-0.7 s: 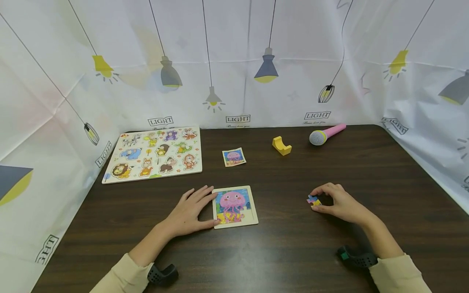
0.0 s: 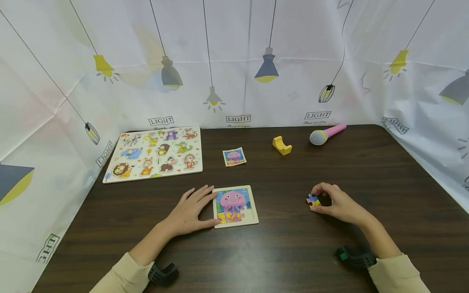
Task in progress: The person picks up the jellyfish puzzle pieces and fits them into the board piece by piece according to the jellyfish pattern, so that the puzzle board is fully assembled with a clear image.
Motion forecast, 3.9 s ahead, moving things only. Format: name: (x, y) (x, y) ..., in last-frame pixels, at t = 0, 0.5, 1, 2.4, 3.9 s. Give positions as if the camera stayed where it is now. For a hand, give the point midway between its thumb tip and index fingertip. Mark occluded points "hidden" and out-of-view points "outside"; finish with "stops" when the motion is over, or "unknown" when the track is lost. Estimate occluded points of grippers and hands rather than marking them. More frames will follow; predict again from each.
small blue and yellow jigsaw piece: (313, 201) (311, 200) (305, 195) (256, 205) (246, 212)
right hand: (317, 200) (315, 196) (308, 191) (260, 201) (249, 210)

